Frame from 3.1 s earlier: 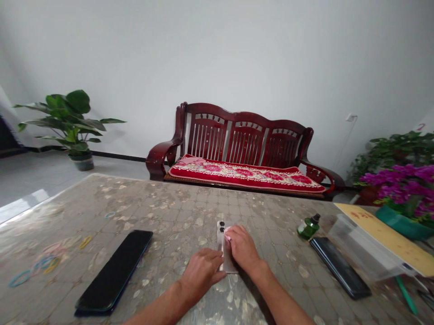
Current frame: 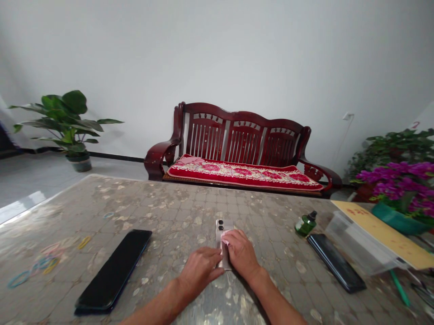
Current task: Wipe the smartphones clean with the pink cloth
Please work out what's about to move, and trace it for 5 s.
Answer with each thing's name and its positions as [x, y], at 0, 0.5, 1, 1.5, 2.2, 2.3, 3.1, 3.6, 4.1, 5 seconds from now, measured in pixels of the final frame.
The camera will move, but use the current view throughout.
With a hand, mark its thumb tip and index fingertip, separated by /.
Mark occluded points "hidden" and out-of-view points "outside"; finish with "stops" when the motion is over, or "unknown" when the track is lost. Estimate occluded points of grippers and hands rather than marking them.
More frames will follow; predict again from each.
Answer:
small pink cloth: [225, 238] [228, 247] [227, 248] [228, 247] [229, 241] [230, 243] [225, 244] [229, 241] [231, 239] [233, 233]
right hand: [228, 242]/[220, 243] [233, 254]/[225, 255] [234, 255]/[225, 255] [233, 256]/[225, 255] [234, 251]/[226, 249] [234, 250]/[227, 249] [228, 256]/[219, 250] [232, 253]/[223, 248] [232, 247]/[224, 242] [236, 243]/[225, 235]

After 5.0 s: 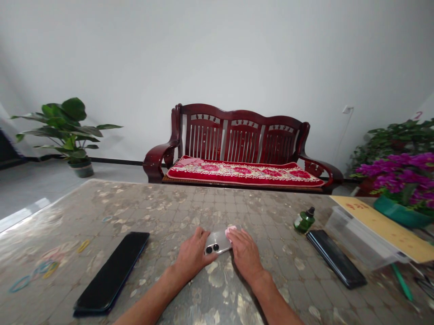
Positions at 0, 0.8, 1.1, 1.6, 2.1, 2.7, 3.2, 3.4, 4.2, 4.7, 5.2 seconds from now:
small pink cloth: [231, 231] [227, 231] [221, 234] [219, 233] [218, 233] [217, 234] [217, 234] [225, 229] [221, 232] [223, 232] [225, 231]
right hand: [234, 241]/[223, 234] [230, 242]/[219, 235] [225, 245]/[214, 239] [223, 244]/[214, 237] [222, 243]/[212, 238] [221, 244]/[211, 239] [221, 245]/[211, 239] [228, 238]/[218, 232] [224, 243]/[214, 236] [226, 243]/[216, 235] [229, 241]/[219, 234]

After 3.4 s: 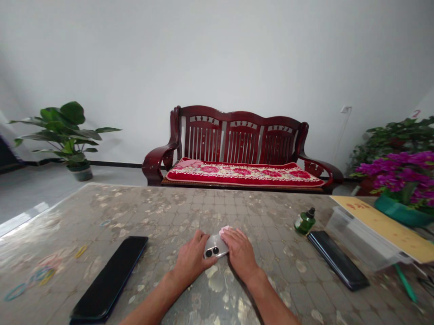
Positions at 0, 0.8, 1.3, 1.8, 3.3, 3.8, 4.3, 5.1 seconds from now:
right hand: [228, 241]/[217, 235] [224, 246]/[214, 239] [226, 246]/[215, 238] [229, 244]/[218, 237] [235, 244]/[223, 238] [236, 243]/[224, 238] [236, 243]/[224, 238] [234, 246]/[221, 239]

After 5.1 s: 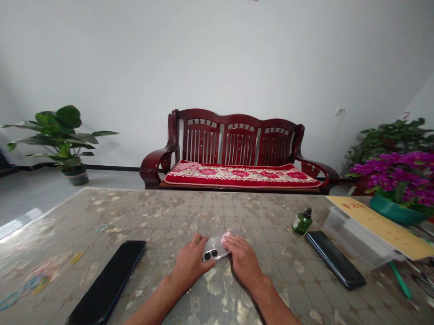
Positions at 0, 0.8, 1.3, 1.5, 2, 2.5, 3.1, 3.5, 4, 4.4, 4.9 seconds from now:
small pink cloth: [226, 239] [224, 239] [223, 239] [225, 237] [229, 234] [231, 235] [226, 244] [236, 235] [230, 243] [235, 237] [232, 232]
right hand: [232, 248]/[220, 242] [230, 248]/[217, 242] [230, 248]/[217, 241] [230, 246]/[217, 241] [234, 243]/[222, 236] [237, 245]/[224, 238] [229, 256]/[218, 248] [241, 245]/[229, 238] [234, 249]/[224, 246] [241, 243]/[229, 237] [240, 241]/[227, 234]

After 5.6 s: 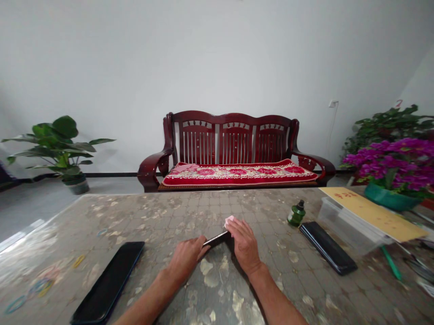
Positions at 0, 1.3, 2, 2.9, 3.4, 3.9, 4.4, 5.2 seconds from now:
silver smartphone with black screen: [218, 239] [219, 244] [221, 249] [219, 251] [218, 252] [219, 250] [220, 250] [223, 249]
small pink cloth: [230, 222] [229, 231] [228, 232] [232, 230] [218, 236] [216, 229] [211, 229] [222, 227]
right hand: [236, 232]/[224, 225] [233, 232]/[228, 226] [230, 234]/[226, 229] [235, 232]/[231, 223] [222, 243]/[212, 236] [219, 236]/[209, 232] [215, 235]/[204, 232] [227, 234]/[215, 228]

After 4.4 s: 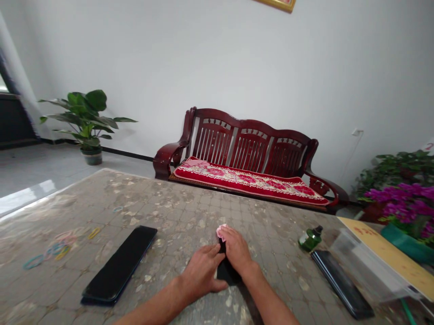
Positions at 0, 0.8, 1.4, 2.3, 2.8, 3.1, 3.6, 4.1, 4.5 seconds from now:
small pink cloth: [222, 232] [232, 233] [232, 235] [226, 238] [229, 236] [231, 247] [233, 243] stops
left hand: [224, 286]/[226, 261] [223, 286]/[224, 264] [224, 284]/[225, 262] [224, 282]/[226, 271] [223, 281]/[224, 272] [226, 278]/[225, 272] stops
right hand: [226, 240]/[214, 233] [237, 242]/[225, 232] [237, 243]/[226, 235] [228, 244]/[217, 241] [233, 244]/[221, 238] [236, 251]/[224, 243] [237, 249]/[225, 240] [238, 249]/[228, 240] [239, 250]/[234, 253]

